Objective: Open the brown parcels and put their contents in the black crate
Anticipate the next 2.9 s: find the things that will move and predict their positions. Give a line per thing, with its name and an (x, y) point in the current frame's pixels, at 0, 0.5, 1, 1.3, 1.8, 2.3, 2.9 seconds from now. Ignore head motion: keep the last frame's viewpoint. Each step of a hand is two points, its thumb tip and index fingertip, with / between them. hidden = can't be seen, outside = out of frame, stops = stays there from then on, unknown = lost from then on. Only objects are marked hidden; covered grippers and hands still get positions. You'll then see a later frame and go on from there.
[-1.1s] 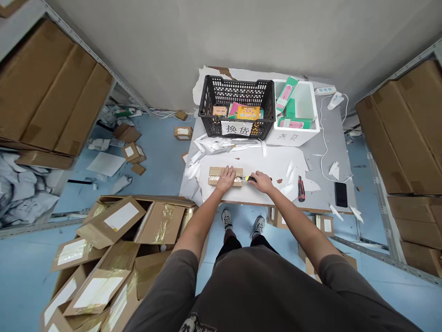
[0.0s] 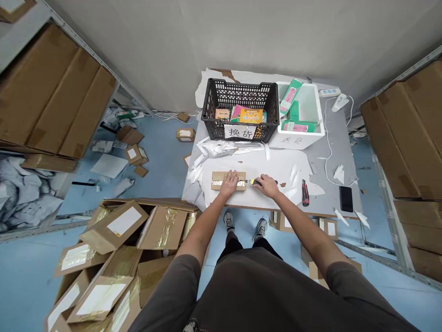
small taped brown parcel: (228, 181) (229, 181) (228, 181) (231, 183) (237, 185) (232, 187) (237, 188)
yellow and black utility knife: (257, 182) (257, 179) (276, 186) (282, 184) stops
left hand: (237, 181)/(239, 178) (237, 181)/(239, 177) (239, 180)/(239, 175) (240, 181)/(238, 175) (244, 178)/(239, 176) (224, 182)/(226, 176) (233, 194)/(232, 197)
right hand: (254, 185)/(255, 183) (253, 181)/(255, 179) (278, 179)/(276, 183) (290, 178)/(285, 184) (260, 186)/(260, 183) (242, 185)/(248, 176) (251, 189)/(253, 180)

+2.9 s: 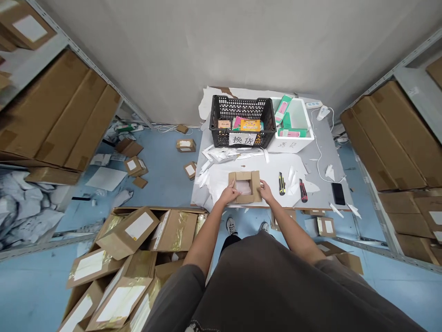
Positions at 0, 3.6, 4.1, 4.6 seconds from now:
small taped brown parcel: (244, 187) (234, 185) (227, 184) (218, 183)
peach illustrated product box: (242, 186) (229, 180) (224, 181) (239, 176)
white foam wrapping sleeve: (242, 186) (229, 179) (224, 180) (236, 174)
left hand: (241, 193)/(239, 196) (229, 204)/(232, 203) unknown
right hand: (256, 187)/(256, 180) (224, 187)/(229, 184) (220, 186)/(225, 180) (237, 171)/(241, 164)

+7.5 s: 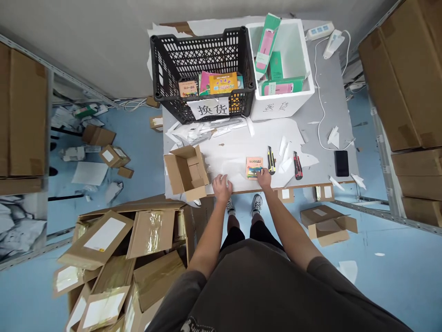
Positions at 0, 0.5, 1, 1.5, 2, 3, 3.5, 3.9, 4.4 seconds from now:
peach illustrated product box: (254, 167) (256, 164) (245, 131) (235, 132) (239, 114) (235, 113) (232, 119) (207, 58) (191, 71)
left hand: (230, 182)/(229, 176) (248, 173)/(245, 163) (235, 158)/(237, 138) (226, 156)/(221, 136) (255, 160)/(245, 126) (254, 157)/(234, 113) (222, 145)/(207, 109) (206, 102)/(201, 66) (175, 80)/(162, 50)
right hand: (258, 171)/(259, 171) (262, 170)/(264, 168) (250, 157)/(263, 120) (242, 160)/(256, 120) (249, 157)/(243, 142) (242, 167)/(245, 139) (237, 154)/(239, 127) (218, 98)/(214, 70) (201, 66)/(199, 42)

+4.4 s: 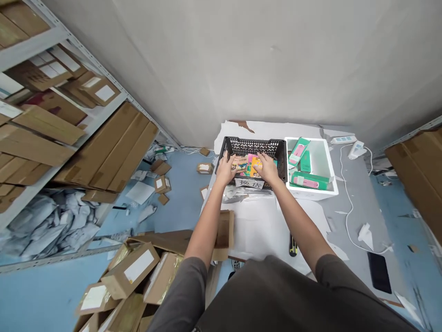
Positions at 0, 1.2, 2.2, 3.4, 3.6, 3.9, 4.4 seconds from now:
small taped brown parcel: (222, 234) (222, 234) (223, 233) outside outside outside outside
white foam wrapping sleeve: hidden (257, 237) (222, 231) outside outside outside hidden
left hand: (236, 170)/(235, 156) (249, 256)/(249, 242) (216, 254)/(219, 241) outside outside outside outside
right hand: (254, 166)/(256, 154) (263, 253)/(266, 243) (223, 234)/(222, 224) outside outside outside outside

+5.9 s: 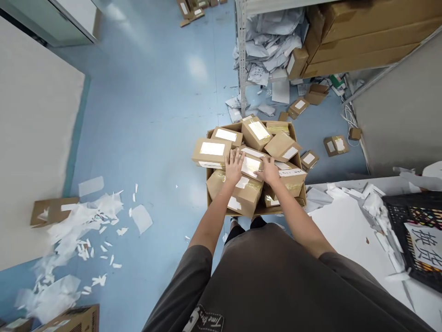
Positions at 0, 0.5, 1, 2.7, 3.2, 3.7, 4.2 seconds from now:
brown parcel with white label and yellow tape: (251, 164) (250, 166) (256, 151) (243, 150) (243, 152) stops
left hand: (243, 171)/(245, 152) (239, 174)/(245, 152) (237, 152)/(238, 129) (239, 167)/(231, 155) (202, 150)/(191, 141) (197, 155)/(192, 152) (196, 163)/(193, 158)
right hand: (255, 171)/(260, 157) (254, 181)/(262, 157) (268, 160)/(277, 149) (249, 166)/(255, 150) (229, 165)/(233, 151) (221, 165)/(226, 152) (210, 169)/(220, 155)

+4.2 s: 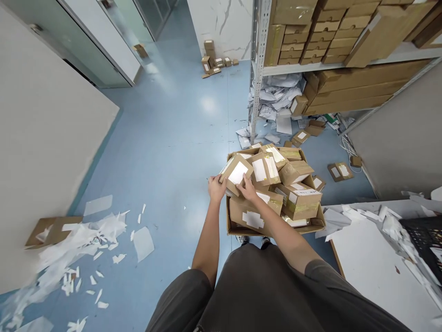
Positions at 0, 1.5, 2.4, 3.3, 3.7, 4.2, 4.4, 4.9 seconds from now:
brown parcel with white label: (236, 173) (239, 180) outside (394, 288) (392, 286) (387, 282) (392, 290) (400, 292)
left hand: (225, 178)/(221, 175) (237, 197)/(236, 185) (388, 275)/(402, 269) (362, 275)/(370, 278) (363, 277)/(378, 278) (354, 273)/(361, 259) (359, 273)/(366, 262) (370, 284)/(385, 285)
right hand: (236, 184)/(244, 172) (250, 194)/(251, 185) (423, 312)/(424, 307) (381, 308)/(375, 301) (374, 304)/(383, 299) (367, 296)/(383, 298) (369, 298)/(384, 300) (376, 301)/(396, 304)

